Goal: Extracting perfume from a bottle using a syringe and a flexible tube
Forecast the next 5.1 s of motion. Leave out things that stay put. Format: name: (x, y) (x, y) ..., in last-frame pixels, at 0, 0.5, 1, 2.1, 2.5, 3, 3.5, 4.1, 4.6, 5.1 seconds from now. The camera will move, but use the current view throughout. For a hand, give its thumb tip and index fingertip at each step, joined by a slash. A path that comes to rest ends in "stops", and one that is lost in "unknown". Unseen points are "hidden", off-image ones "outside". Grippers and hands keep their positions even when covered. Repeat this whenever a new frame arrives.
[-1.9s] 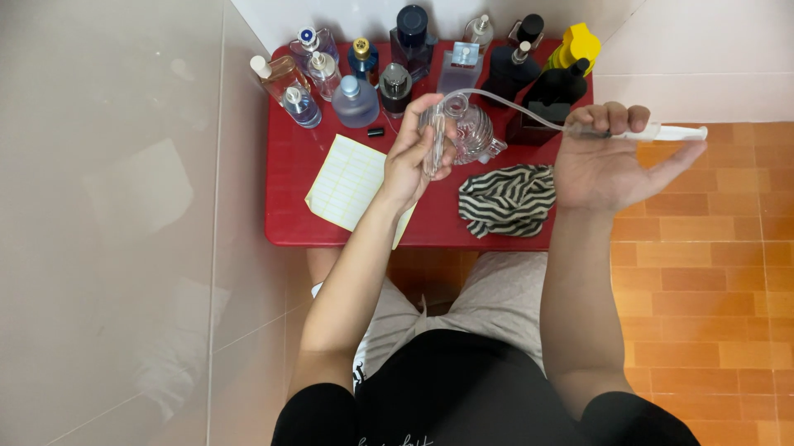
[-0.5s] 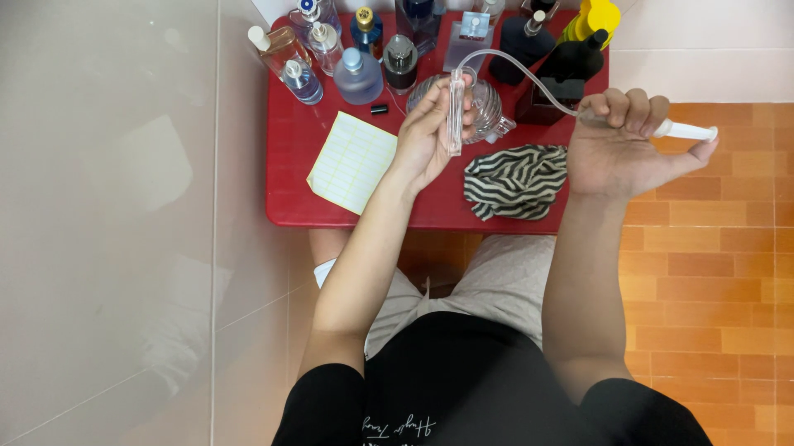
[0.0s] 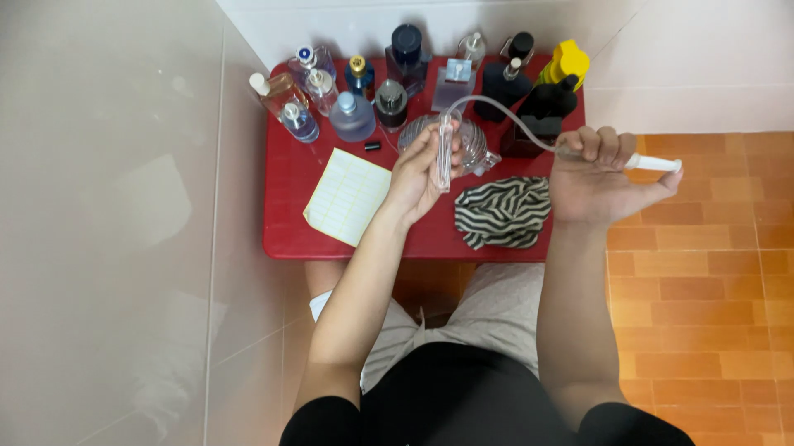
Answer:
right hand: (678, 170)/(617, 173) (676, 166)/(614, 170) (672, 160)/(610, 169) (666, 159)/(608, 166) (665, 158)/(608, 166) (665, 157)/(613, 166) (665, 156)/(614, 166) (661, 154)/(616, 165) stops

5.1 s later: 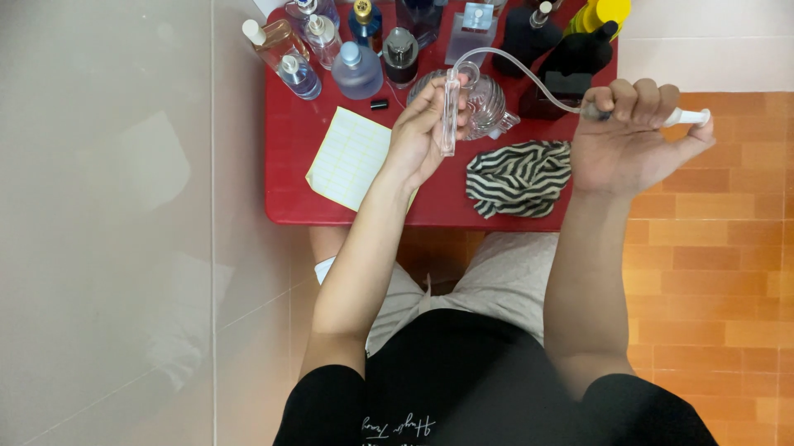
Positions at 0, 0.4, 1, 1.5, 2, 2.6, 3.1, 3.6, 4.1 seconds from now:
right hand: (704, 117)/(655, 129) (699, 115)/(655, 127) (701, 115)/(660, 128) (696, 112)/(662, 129) (692, 111)/(663, 129) (688, 111)/(661, 130) (688, 111)/(662, 127) (700, 113)/(656, 129) (692, 104)/(659, 125)

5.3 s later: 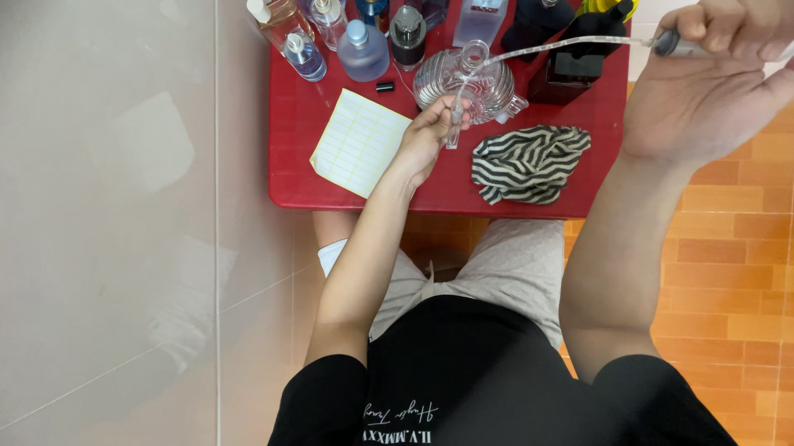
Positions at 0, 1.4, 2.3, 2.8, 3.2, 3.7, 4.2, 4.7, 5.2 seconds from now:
plastic syringe with flexible tube: (717, 47) (667, 69) (663, 70) (658, 60) (678, 62) (734, 63) (753, 65) (705, 73) (620, 60)
left hand: (450, 107)/(469, 106) (460, 126)/(475, 131) (452, 126)/(472, 119) (493, 96)/(495, 63) (543, 86)/(549, 68) (503, 81)/(501, 66) (486, 27)/(488, 21) (481, 49)/(481, 47) (473, 68)/(476, 55)
right hand: outside/(759, 63) (760, 58)/(698, 76) (764, 54)/(694, 78) (759, 47)/(689, 73) (785, 50)/(709, 76) outside/(768, 83) outside/(782, 90) outside/(738, 88) (720, 49)/(650, 68)

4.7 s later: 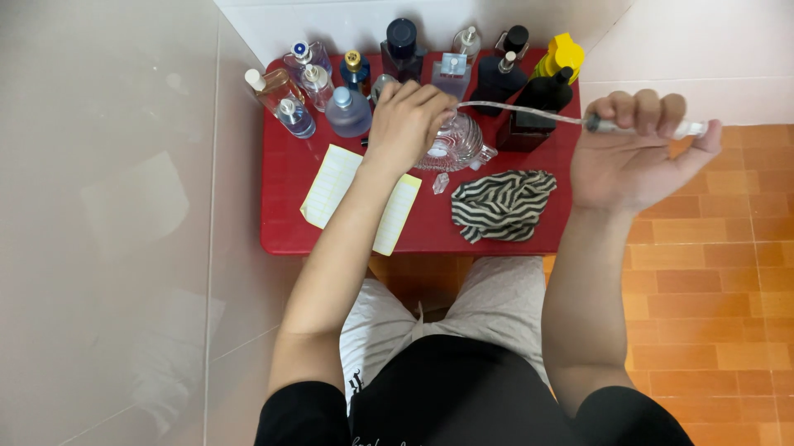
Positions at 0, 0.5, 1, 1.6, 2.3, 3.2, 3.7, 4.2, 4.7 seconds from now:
plastic syringe with flexible tube: (635, 125) (568, 116) (502, 109) (483, 104) (483, 105) (476, 108) (477, 108) stops
left hand: (452, 109)/(452, 107) (446, 124)/(448, 114) (467, 135)/(469, 107) (461, 119)/(461, 98) (467, 121)/(472, 101) stops
right hand: (714, 123)/(660, 137) (643, 107)/(592, 122) (561, 90)/(518, 109) (528, 96)/(506, 87) (503, 100)/(499, 84) (498, 104)/(506, 94) (501, 102)/(513, 95) (511, 101)/(521, 95) (517, 99)/(523, 93)

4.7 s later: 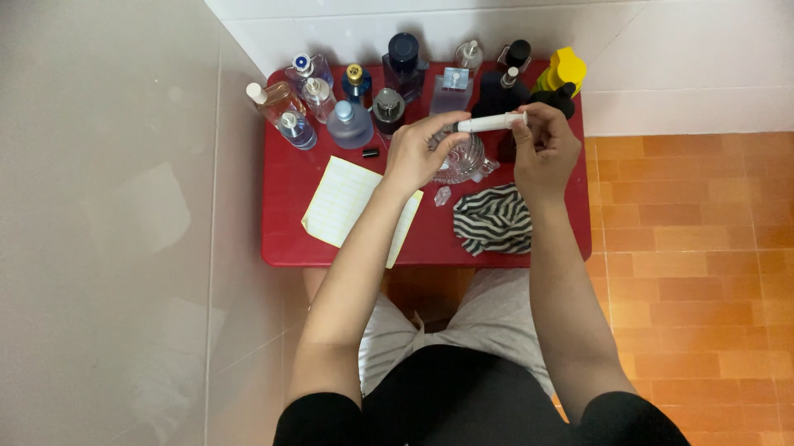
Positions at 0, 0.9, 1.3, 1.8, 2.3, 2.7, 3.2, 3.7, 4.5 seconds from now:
plastic syringe with flexible tube: (485, 124) (487, 123) (488, 123) (490, 123) (492, 122) (507, 115) (557, 89) (602, 80) (622, 129)
left hand: (467, 137)/(470, 116) (467, 138)/(464, 105) (468, 138)/(465, 108) (467, 137)/(465, 109) (467, 138)/(466, 113) (466, 135)/(463, 107) (465, 130)/(468, 108) (461, 126)/(472, 114) (434, 106)/(429, 112)
right hand: (519, 116)/(525, 109) (527, 113)/(527, 109) (531, 115)/(531, 110) (535, 116)/(532, 112) (534, 115)/(532, 107) (559, 108)/(559, 103) (613, 109)/(607, 100) (655, 110)/(641, 106) (676, 116)/(664, 109)

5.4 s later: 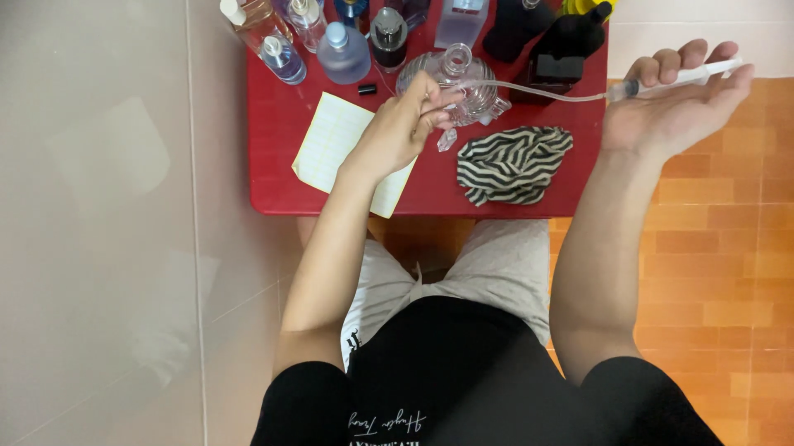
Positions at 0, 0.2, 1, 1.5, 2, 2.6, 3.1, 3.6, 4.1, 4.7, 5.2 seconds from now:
plastic syringe with flexible tube: (667, 81) (668, 81) (665, 85) (664, 87) (659, 92) (670, 92) (685, 87) stops
slim clear glass vial: (447, 140) (447, 140) (447, 140) (449, 138) (444, 137) (444, 130) (454, 99) (460, 88) stops
left hand: (433, 110)/(431, 110) (455, 125)/(439, 125) (458, 127)/(442, 125) (458, 132)/(445, 128) (453, 145)/(452, 130) (448, 132)/(450, 130) (451, 96)/(479, 79) (449, 69)/(483, 43) (453, 69)/(484, 48) stops
right hand: (745, 64)/(721, 52) (751, 65)/(726, 52) (747, 71)/(721, 57) (745, 70)/(721, 58) (737, 77)/(714, 65) (753, 82)/(717, 79) (768, 88)/(732, 72) (755, 81)/(731, 72) (740, 71)/(733, 65) (745, 78)/(734, 69) (744, 79)/(731, 73)

